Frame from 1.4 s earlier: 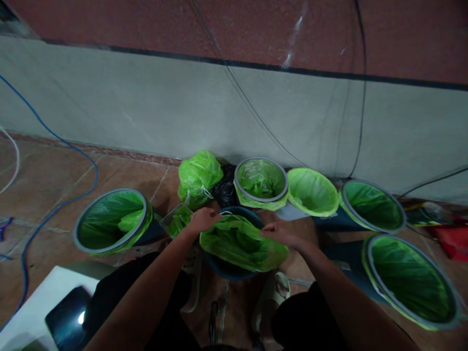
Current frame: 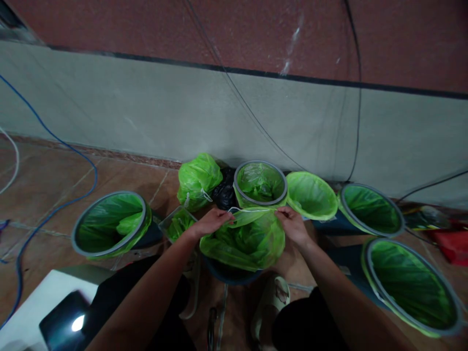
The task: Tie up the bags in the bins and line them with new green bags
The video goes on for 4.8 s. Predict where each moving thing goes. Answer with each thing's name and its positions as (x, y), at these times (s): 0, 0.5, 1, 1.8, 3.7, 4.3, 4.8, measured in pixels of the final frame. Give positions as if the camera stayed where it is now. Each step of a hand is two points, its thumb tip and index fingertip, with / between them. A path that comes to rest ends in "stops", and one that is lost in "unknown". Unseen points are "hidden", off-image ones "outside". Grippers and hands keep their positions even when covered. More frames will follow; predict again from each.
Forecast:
green drawstring bag: (243, 240) (243, 239) (243, 239) (242, 240) (242, 234) (246, 229) (241, 243)
left hand: (234, 215)/(235, 222) (234, 212)/(233, 224) (234, 216)/(232, 216) (228, 216)/(228, 216) (215, 195)/(214, 192) (255, 247)/(252, 249) (253, 203)/(246, 213)
right hand: (273, 210)/(275, 214) (275, 211)/(275, 214) (274, 210)/(275, 213) (272, 209)/(273, 213) (261, 238)/(263, 239) (259, 222)/(261, 223) (241, 229)/(244, 203)

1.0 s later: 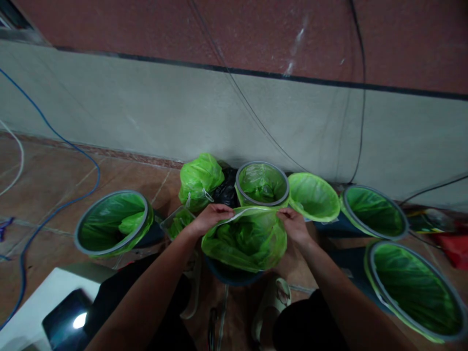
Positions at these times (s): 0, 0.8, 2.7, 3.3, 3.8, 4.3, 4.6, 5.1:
green drawstring bag: (245, 240) (244, 240) (244, 235) (248, 230) (243, 244) (235, 249) (229, 252) (234, 250)
left hand: (236, 216)/(234, 216) (230, 216)/(230, 216) (217, 195)/(216, 192) (257, 248)/(254, 249) (256, 204)/(248, 214) (247, 201)/(247, 201) (257, 207)/(253, 214) (239, 213)/(244, 210)
right hand: (276, 211)/(277, 214) (274, 210)/(275, 214) (263, 239)/(265, 240) (261, 223)/(263, 224) (243, 230)/(247, 204) unknown

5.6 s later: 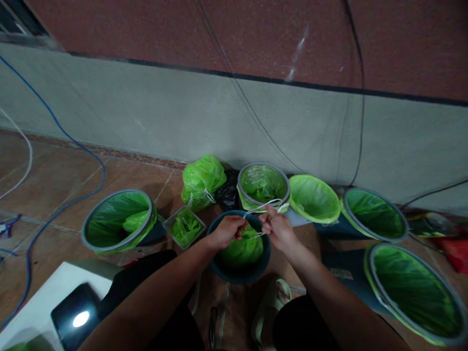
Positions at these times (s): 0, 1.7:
right hand: (265, 203)/(263, 210) (252, 224)/(252, 229)

